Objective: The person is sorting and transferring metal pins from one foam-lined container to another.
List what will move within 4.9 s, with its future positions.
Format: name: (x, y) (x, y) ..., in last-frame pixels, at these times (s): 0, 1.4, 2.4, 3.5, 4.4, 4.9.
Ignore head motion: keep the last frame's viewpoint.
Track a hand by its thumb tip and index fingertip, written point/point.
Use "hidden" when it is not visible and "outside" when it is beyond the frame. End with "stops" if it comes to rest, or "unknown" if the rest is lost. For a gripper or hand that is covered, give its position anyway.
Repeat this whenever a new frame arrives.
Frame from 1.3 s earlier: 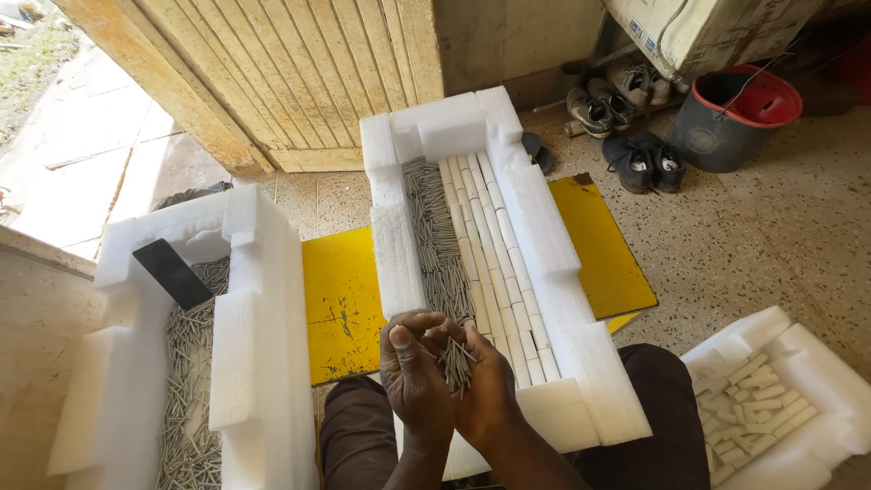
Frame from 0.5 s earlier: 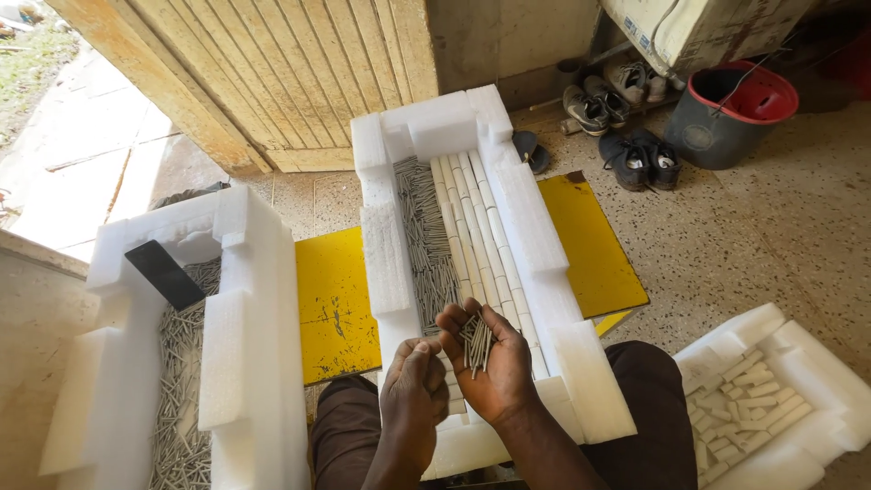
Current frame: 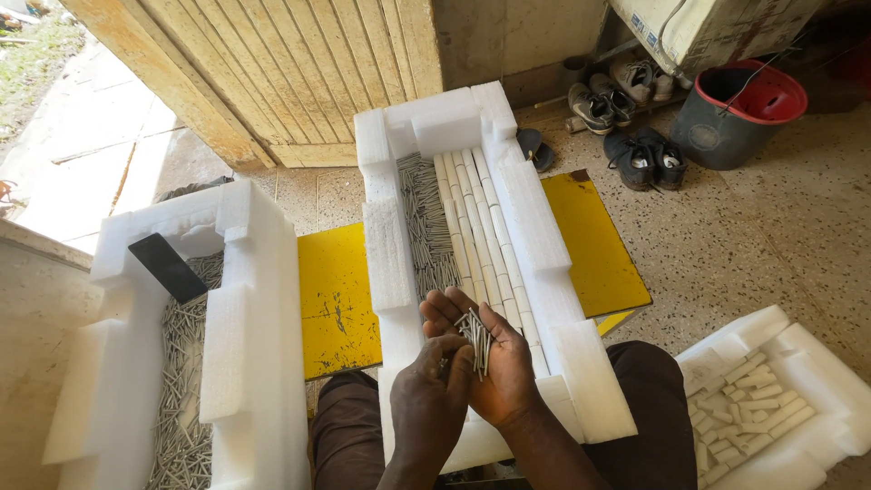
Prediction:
bunch of metal pins: (475, 340) (468, 352) (467, 342) (465, 332) (460, 341) (447, 341)
left hand: (467, 351)/(467, 347) (415, 329)/(425, 347) (476, 361)/(457, 355) (462, 346)/(454, 354) (440, 326)/(433, 301) (359, 351)/(386, 341)
right hand: (480, 306)/(446, 291) (467, 315)/(442, 307) (485, 302)/(452, 304) (473, 305)/(451, 305) (466, 306)/(444, 302) (450, 299)/(432, 293)

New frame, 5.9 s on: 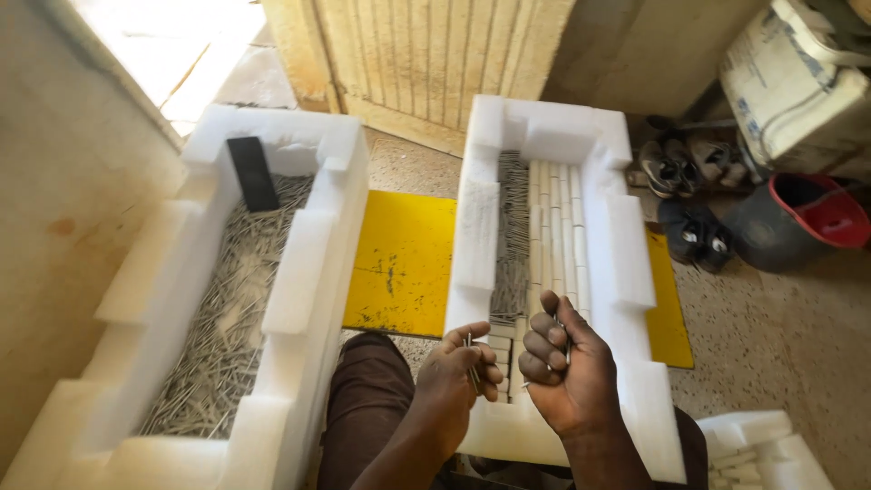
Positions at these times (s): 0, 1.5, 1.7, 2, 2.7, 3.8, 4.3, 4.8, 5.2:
bunch of metal pins: (558, 340) hidden (621, 389) (577, 337) (498, 352) (509, 354) (514, 359) (513, 366) (508, 350)
left hand: (478, 351)/(487, 330) (514, 143)/(508, 140) (518, 131)/(519, 139) (519, 259)/(552, 266) (465, 319)/(504, 301) (487, 317)/(514, 310) (498, 322)/(528, 328) (497, 324)/(519, 329) (487, 312)/(511, 313)

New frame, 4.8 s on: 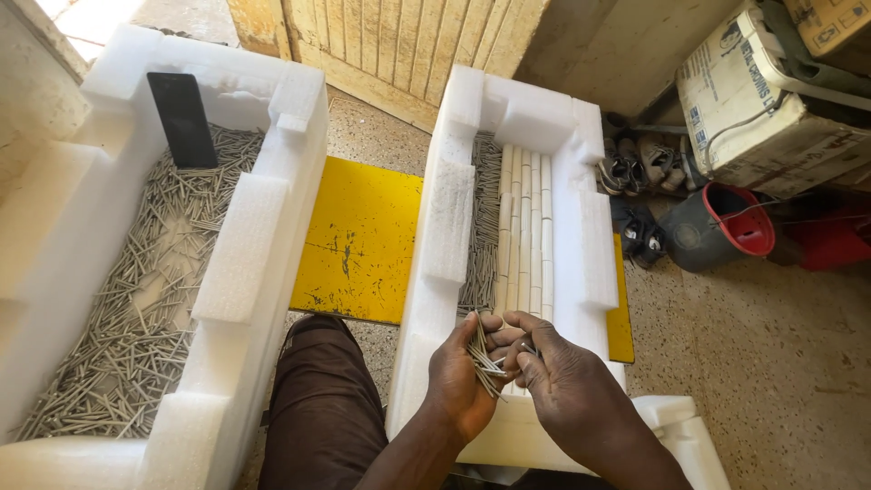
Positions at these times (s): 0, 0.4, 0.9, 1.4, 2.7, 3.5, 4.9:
bunch of metal pins: (486, 361) (484, 346) (479, 338) (476, 339) (540, 327) (527, 334) (529, 328)
left hand: (472, 316)/(495, 323) (465, 303)/(490, 307) (461, 299)/(487, 307) (457, 304)/(480, 311) (505, 309)/(511, 341) (520, 316)/(516, 342) (529, 340)/(511, 340)
right hand: (523, 360)/(505, 320) (499, 349)/(486, 314) (491, 364)/(490, 326) (484, 341)/(480, 324) (553, 290)/(535, 309) (539, 301)/(521, 292) (546, 293)/(524, 288)

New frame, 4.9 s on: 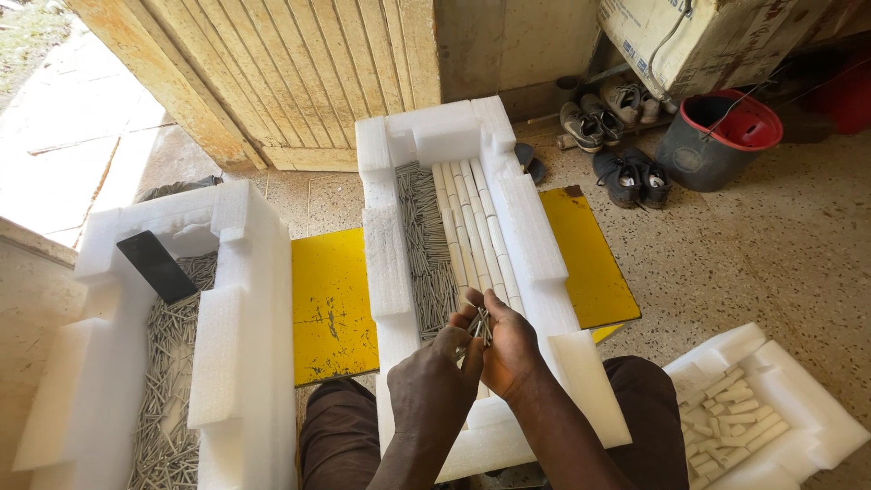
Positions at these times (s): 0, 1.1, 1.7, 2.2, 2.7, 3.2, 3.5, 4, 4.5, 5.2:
bunch of metal pins: (480, 328) (470, 330) (479, 331) (460, 298) (446, 210) (422, 204) (415, 203) (424, 179) (436, 191) (434, 189)
left hand: (477, 340)/(465, 346) (461, 317)/(446, 323) (463, 331)/(464, 331) (429, 327)/(434, 329) (420, 330)/(431, 334) stops
right hand: (489, 289)/(466, 292) (473, 299)/(448, 298) (488, 285)/(467, 293) (446, 278)/(436, 285) (430, 205)/(428, 203) (412, 198)/(410, 194) (408, 195)/(405, 189) (419, 156)/(410, 169) (430, 179)/(421, 177) (433, 175)/(425, 178)

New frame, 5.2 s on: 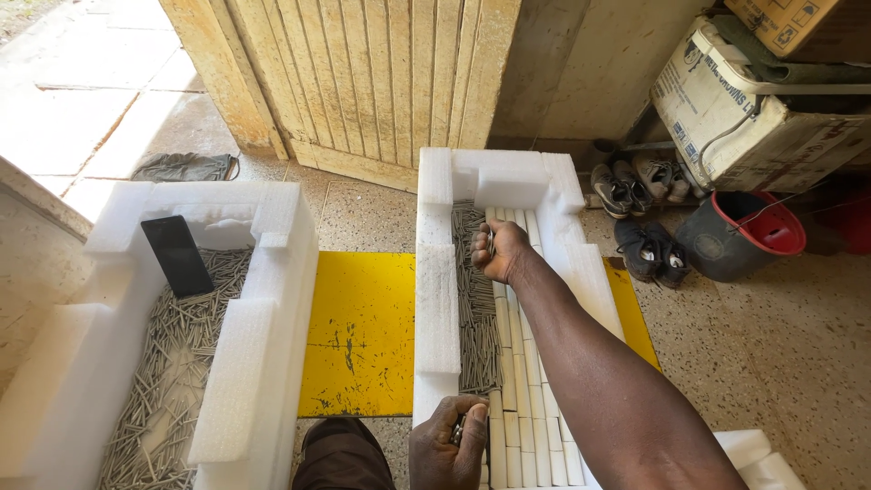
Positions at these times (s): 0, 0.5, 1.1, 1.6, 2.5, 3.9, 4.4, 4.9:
bunch of metal pins: (490, 240) (481, 248) (462, 245) (457, 434) stops
right hand: (491, 224)/(485, 227) (481, 231)/(471, 231) (456, 212)/(458, 215) (475, 242)/(468, 235) (461, 226)/(460, 229) (457, 248)/(471, 251) (458, 266)/(461, 265) (459, 286)/(460, 283)

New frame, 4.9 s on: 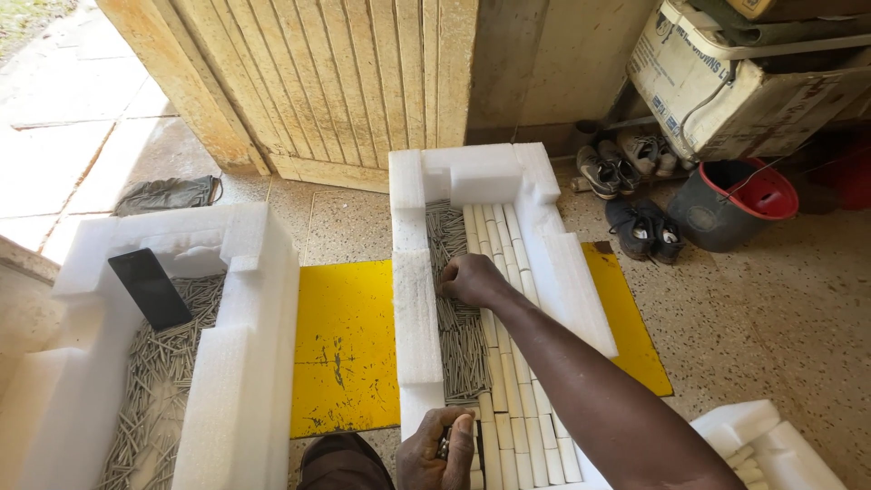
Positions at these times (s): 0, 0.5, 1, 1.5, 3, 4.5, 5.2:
bunch of metal pins: (445, 444) (444, 441) (421, 446) (397, 451) (408, 430) (465, 269) (462, 290)
left hand: (466, 414)/(474, 421) (463, 416)/(471, 421) (390, 394)/(423, 390) (362, 421)/(391, 418) (361, 432)/(408, 383) (453, 408)/(414, 365) (456, 407)/(416, 365)
right hand: (439, 288)/(440, 286) (445, 306)/(440, 304) (453, 322)/(453, 323) (415, 485)/(410, 457) (410, 433)/(405, 416) (470, 269)/(461, 269) (464, 283)/(458, 281)

